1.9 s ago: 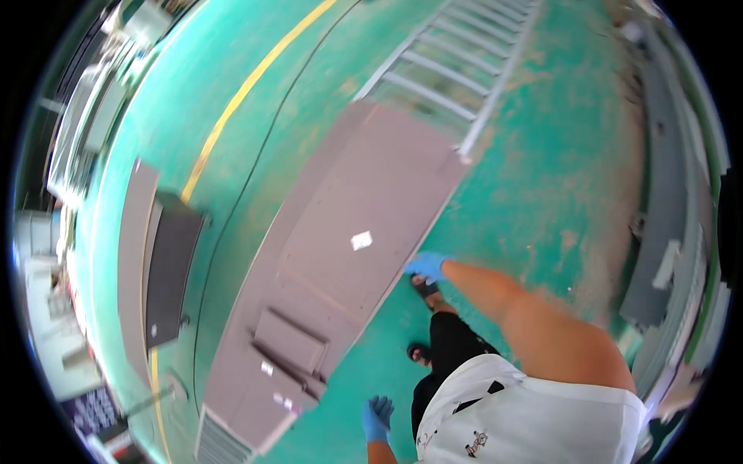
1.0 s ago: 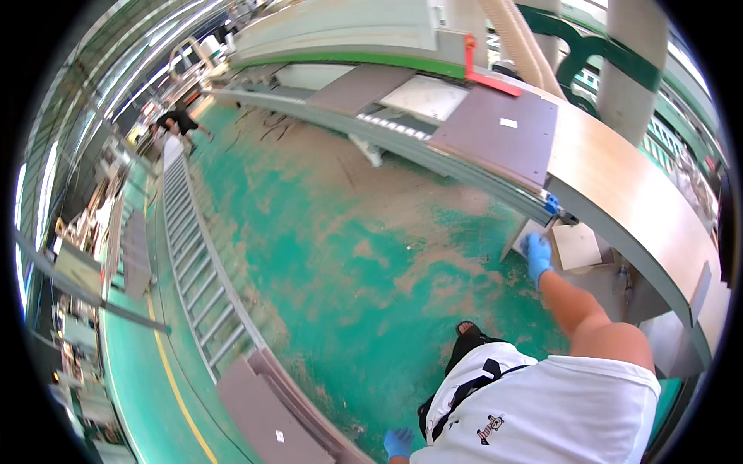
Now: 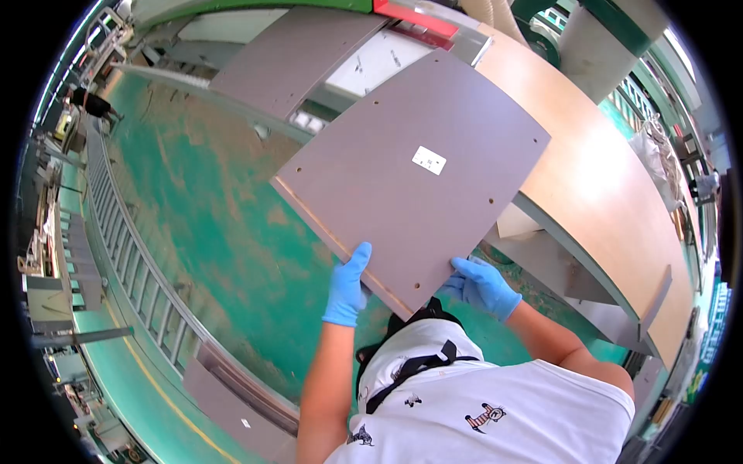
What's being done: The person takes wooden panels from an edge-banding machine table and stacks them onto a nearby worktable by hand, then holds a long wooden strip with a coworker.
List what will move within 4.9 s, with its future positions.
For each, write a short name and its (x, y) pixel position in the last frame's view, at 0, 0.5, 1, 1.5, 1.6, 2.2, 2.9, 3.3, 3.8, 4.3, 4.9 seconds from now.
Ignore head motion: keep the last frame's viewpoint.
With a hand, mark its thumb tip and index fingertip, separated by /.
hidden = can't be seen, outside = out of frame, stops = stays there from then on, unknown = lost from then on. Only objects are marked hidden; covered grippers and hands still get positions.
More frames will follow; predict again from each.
grey-brown panel with label and groove: (418, 180) (355, 294) (254, 403) (227, 427) (230, 426) (236, 415) stops
plain grey-brown drilled panel: (296, 58) (296, 58) (296, 58) (296, 58) (296, 58) (296, 58) (296, 58) (422, 94) (420, 133) (405, 241) (271, 436)
left hand: (366, 247)/(369, 238) (287, 364)/(300, 357) outside/(282, 456) outside outside/(351, 461) outside/(334, 457) (318, 430)/(325, 424) (339, 346)/(350, 338) (384, 222)/(401, 216) (354, 344)/(361, 332) outside
right hand: (459, 260)/(442, 259) (413, 360)/(403, 342) (237, 416)/(238, 409) (215, 430)/(218, 429) (219, 426)/(222, 426) (267, 363)/(272, 361) (465, 277)/(453, 273) (477, 153)/(467, 159) (466, 217)/(457, 210) (496, 251)/(476, 247) (292, 449)/(284, 435)

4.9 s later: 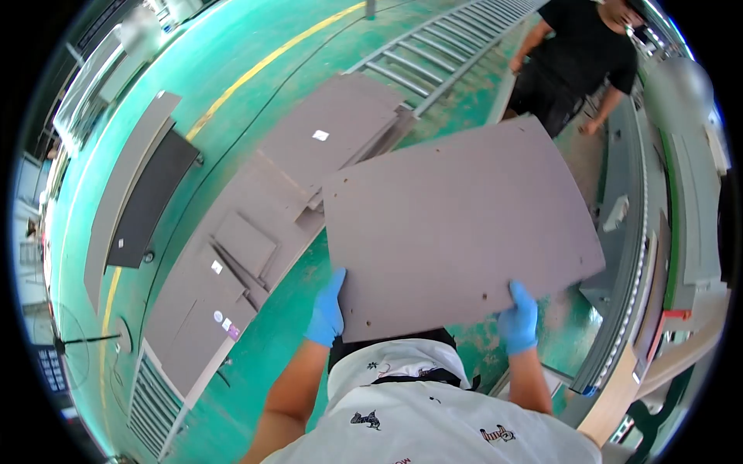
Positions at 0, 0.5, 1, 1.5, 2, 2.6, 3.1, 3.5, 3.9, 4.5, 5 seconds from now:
plain grey-brown drilled panel: (459, 232) (327, 130) (324, 134) (332, 133) (332, 133) (332, 133) (332, 133) (332, 133) (332, 133) (332, 133) hidden
long grey-brown labelled panel: (652, 296) (652, 296) (652, 296) (652, 296) (652, 296) (624, 378) (576, 436) (563, 449) (583, 397) (361, 262) (325, 156)
left hand: (339, 271)/(350, 271) (284, 394)/(296, 392) (301, 382)/(313, 387) (292, 327)/(300, 332) (327, 311)/(329, 317) (507, 388)/(502, 387) (573, 426)/(570, 425) (565, 439)/(564, 438) (558, 439)/(565, 429) (294, 317)/(299, 304) (298, 207)/(303, 204)
right hand: (514, 285)/(510, 271) (359, 118)/(355, 118) (353, 120)/(352, 122) (405, 181)/(397, 186) (554, 395)/(555, 391) (581, 433)/(593, 433) outside outside outside (524, 296)/(513, 290) (407, 115)/(412, 126)

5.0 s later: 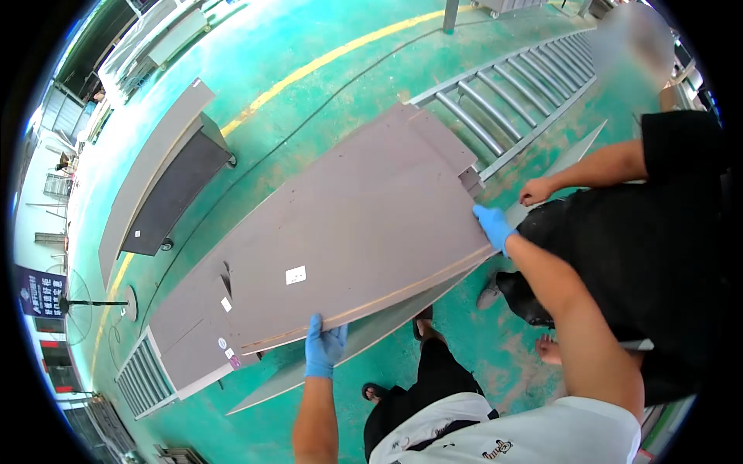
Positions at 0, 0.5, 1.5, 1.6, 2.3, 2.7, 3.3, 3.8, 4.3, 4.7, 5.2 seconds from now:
long grey-brown labelled panel: (360, 238) (383, 185) hidden hidden (365, 191) (365, 191) (365, 191) (365, 191) hidden hidden hidden
long grey-brown labelled panel: (688, 316) (688, 316) (688, 316) (688, 316) outside outside outside (352, 422) (345, 246) (370, 201) (357, 196)
left hand: (313, 317)/(320, 308) (363, 240)/(378, 242) (419, 400)/(423, 402) (442, 419)/(443, 419) outside outside outside (277, 438)/(286, 427) (302, 320)/(309, 309) (339, 257)/(344, 251) (356, 296)/(367, 297)
right hand: (474, 208)/(477, 222) (463, 134)/(464, 139) outside outside outside outside outside outside/(515, 459) (477, 186)/(479, 205) (466, 143)/(473, 156) (433, 230)/(438, 209)

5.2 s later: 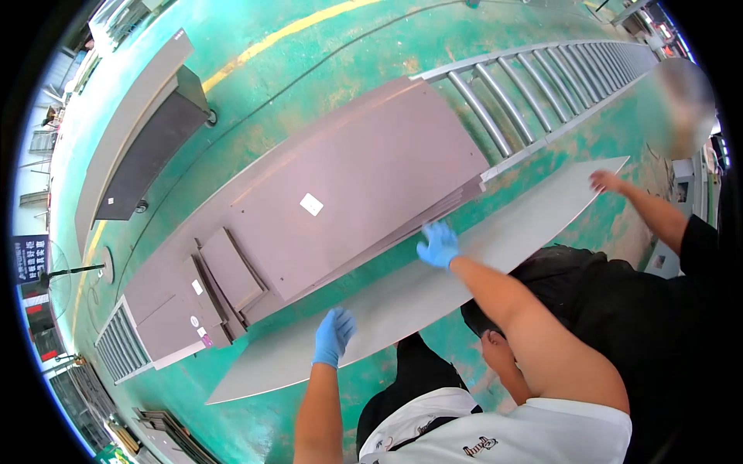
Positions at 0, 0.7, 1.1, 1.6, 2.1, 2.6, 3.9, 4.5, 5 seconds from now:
small narrow grey-brown panel: outside outside outside outside outside outside (322, 214) stops
long thin dark grey board: (418, 290) (418, 290) (418, 290) (418, 290) (418, 290) (418, 290) (418, 290) (418, 290) (261, 350)
left hand: (330, 310)/(341, 308) (340, 461)/(343, 454) outside outside outside outside (238, 417)/(244, 413) (214, 393)/(215, 389) (214, 369)/(214, 363)
right hand: (421, 246)/(431, 220) (409, 382)/(411, 377) (344, 422)/(347, 414) outside outside outside (267, 393)/(267, 385) outside outside

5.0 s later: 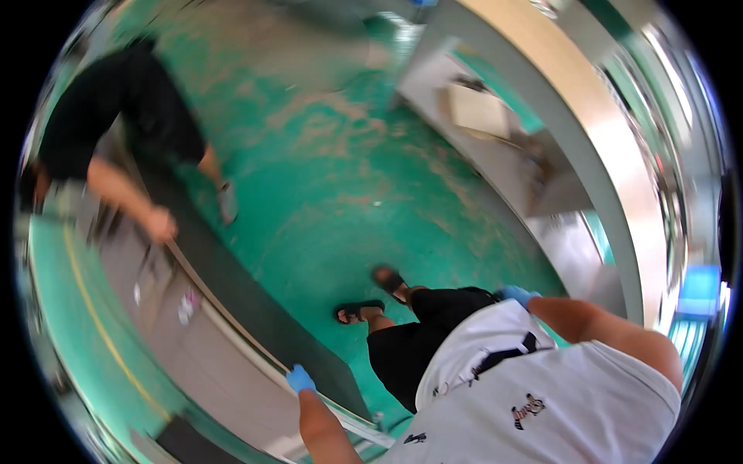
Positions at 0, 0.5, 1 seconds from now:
long thin dark grey board: (226, 284) (209, 262) (194, 268)
left hand: (296, 364)/(296, 365) (296, 351)/(298, 353) (316, 372)/(318, 372)
right hand: (496, 304)/(492, 296) (466, 300)/(459, 294) (457, 316)/(453, 309)

